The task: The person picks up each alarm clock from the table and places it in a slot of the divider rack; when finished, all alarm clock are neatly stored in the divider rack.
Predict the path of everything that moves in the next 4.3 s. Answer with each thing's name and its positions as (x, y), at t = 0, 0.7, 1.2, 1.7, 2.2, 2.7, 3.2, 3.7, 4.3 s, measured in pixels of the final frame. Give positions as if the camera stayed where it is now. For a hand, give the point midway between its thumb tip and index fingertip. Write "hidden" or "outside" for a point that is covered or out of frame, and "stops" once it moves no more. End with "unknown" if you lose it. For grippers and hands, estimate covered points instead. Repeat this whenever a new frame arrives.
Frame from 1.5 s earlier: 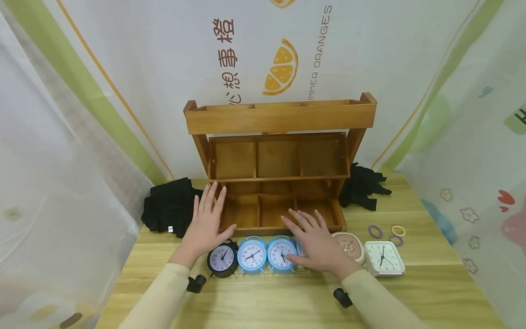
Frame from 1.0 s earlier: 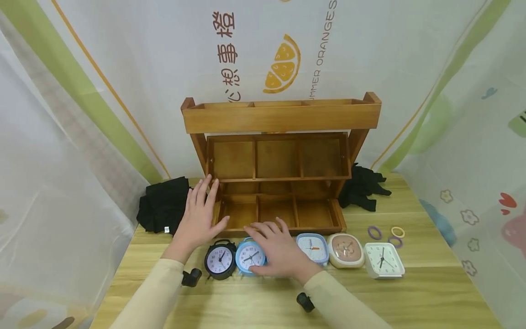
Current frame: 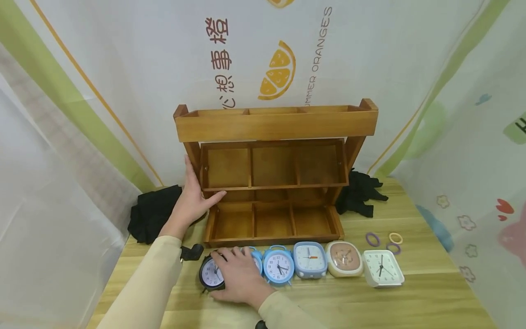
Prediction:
black round alarm clock: (214, 272) (213, 272) (207, 275) (224, 249) (229, 225) (229, 221) (232, 223) stops
right hand: (208, 275) (207, 274) (202, 275) (218, 250) (225, 226) (224, 222) (226, 225) stops

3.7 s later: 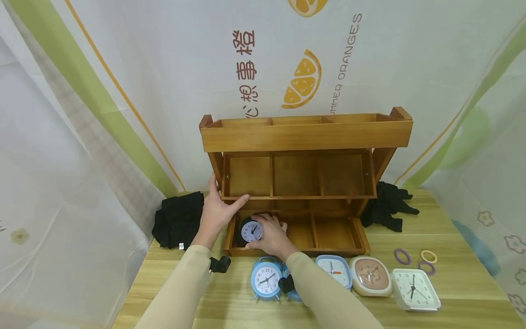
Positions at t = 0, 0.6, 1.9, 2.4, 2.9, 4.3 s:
blue round twin-bell alarm clock: (266, 280) (266, 280) (266, 278) (266, 277) (267, 275) (291, 232)
right hand: (248, 232) (248, 234) (261, 278) (261, 280) (262, 278) (288, 233)

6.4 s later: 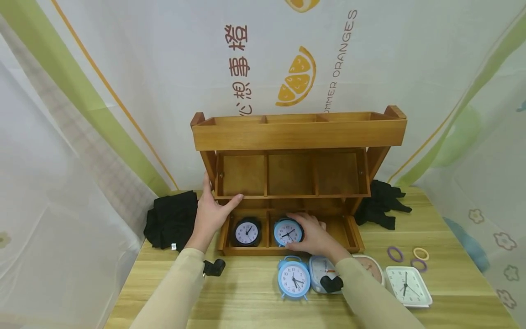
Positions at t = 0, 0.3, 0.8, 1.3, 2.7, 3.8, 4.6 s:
blue round twin-bell alarm clock: (294, 279) (294, 279) (294, 279) (297, 281) (295, 280) (319, 243) (330, 227)
right hand: (286, 232) (286, 235) (285, 255) (288, 277) (284, 283) (311, 245) (325, 229)

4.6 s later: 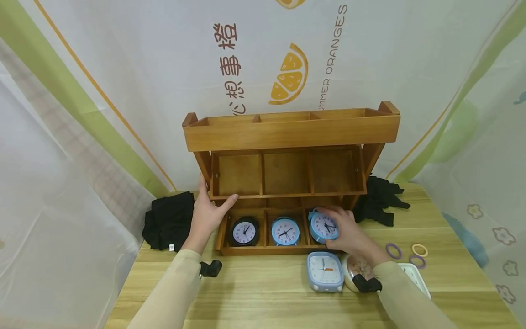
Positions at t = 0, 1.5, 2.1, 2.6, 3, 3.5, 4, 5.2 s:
light blue square alarm clock: (325, 271) (325, 271) (325, 271) (325, 271) (317, 273) (316, 279) (316, 280) (295, 239)
right hand: (322, 227) (323, 233) (319, 237) (313, 263) (315, 271) (312, 276) (311, 279) (292, 238)

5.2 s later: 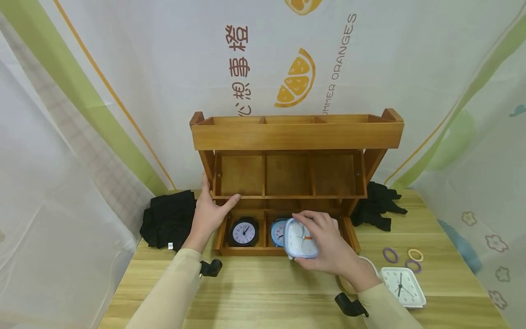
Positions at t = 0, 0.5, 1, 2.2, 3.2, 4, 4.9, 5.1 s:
light blue square alarm clock: (302, 239) (282, 201) (254, 180) (242, 175) stops
right hand: (294, 239) (275, 201) (249, 179) (233, 175) (242, 193) (271, 240) (327, 266) (339, 274)

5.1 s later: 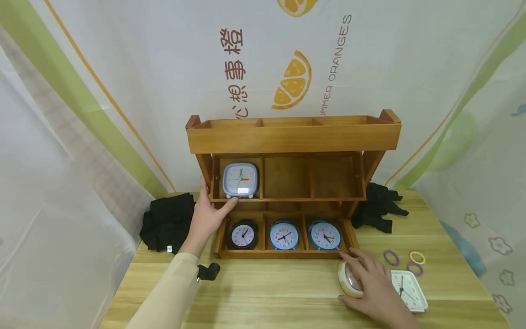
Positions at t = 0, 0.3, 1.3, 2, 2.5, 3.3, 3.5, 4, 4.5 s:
cream alarm clock with brown face: (355, 278) (358, 278) (357, 278) (340, 239) (313, 204) (278, 178) (274, 177) (273, 180) (272, 183)
right hand: (338, 277) (347, 283) (350, 279) (336, 239) (314, 207) (280, 179) (276, 179) (275, 179) (276, 184)

